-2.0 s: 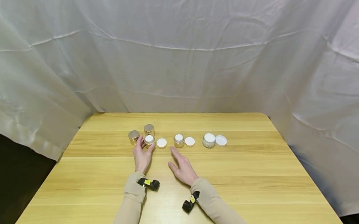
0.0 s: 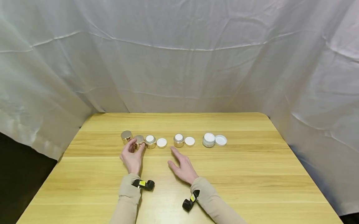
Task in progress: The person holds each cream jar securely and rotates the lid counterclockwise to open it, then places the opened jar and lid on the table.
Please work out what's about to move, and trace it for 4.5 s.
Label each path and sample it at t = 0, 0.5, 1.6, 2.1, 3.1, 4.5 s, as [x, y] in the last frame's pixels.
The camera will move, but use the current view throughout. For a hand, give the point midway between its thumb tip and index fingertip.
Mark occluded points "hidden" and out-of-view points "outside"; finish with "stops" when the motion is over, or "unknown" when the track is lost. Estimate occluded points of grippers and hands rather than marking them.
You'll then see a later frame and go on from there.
small gold cream jar: [140, 143] [138, 145] [152, 148] [168, 147] [181, 158] [180, 160]
small gold lid with white lining: [139, 139] [138, 140] [151, 141] [169, 141] [183, 153] [184, 156]
left hand: [141, 141] [140, 143] [152, 145] [169, 147] [181, 152] [182, 153]
right hand: [171, 154] [172, 153] [193, 144] [193, 145] [187, 154] [182, 157]

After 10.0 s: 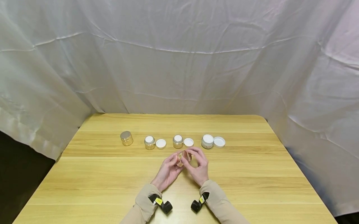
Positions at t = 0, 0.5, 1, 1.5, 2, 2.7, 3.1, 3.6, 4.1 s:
small gold lid with white lining: [186, 156] [186, 156] [186, 157] [186, 157] [186, 157] [186, 157] [186, 156] [190, 153] [192, 153]
right hand: [185, 155] [185, 155] [184, 156] [184, 156] [184, 156] [184, 156] [183, 155] [190, 151] [194, 148]

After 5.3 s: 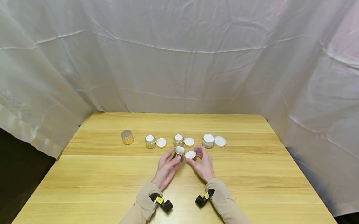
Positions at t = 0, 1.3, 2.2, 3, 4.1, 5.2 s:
wide gold cream jar: [128, 139] [128, 139] [128, 139] [128, 139] [128, 139] [138, 147]
wide gold lid: [126, 134] [126, 134] [126, 134] [126, 134] [127, 134] [138, 142]
left hand: [180, 153] [181, 154] [177, 152] [164, 147] [128, 137] [142, 146]
right hand: [191, 154] [194, 150] [195, 150] [196, 149] stops

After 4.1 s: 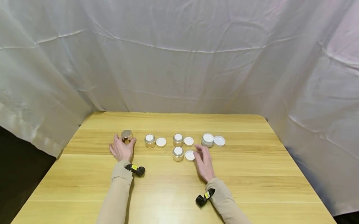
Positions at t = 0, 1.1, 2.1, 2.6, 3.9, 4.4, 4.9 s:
wide gold cream jar: [127, 139] [138, 146] [173, 157] [180, 161] [180, 165] stops
wide gold lid: [127, 134] [137, 141] [174, 152] [182, 156] [185, 161] stops
left hand: [128, 136] [142, 145] [176, 156] [180, 162] [184, 161] stops
right hand: [196, 149] [198, 149] [198, 153] [193, 158] [185, 163] [185, 163] [187, 161]

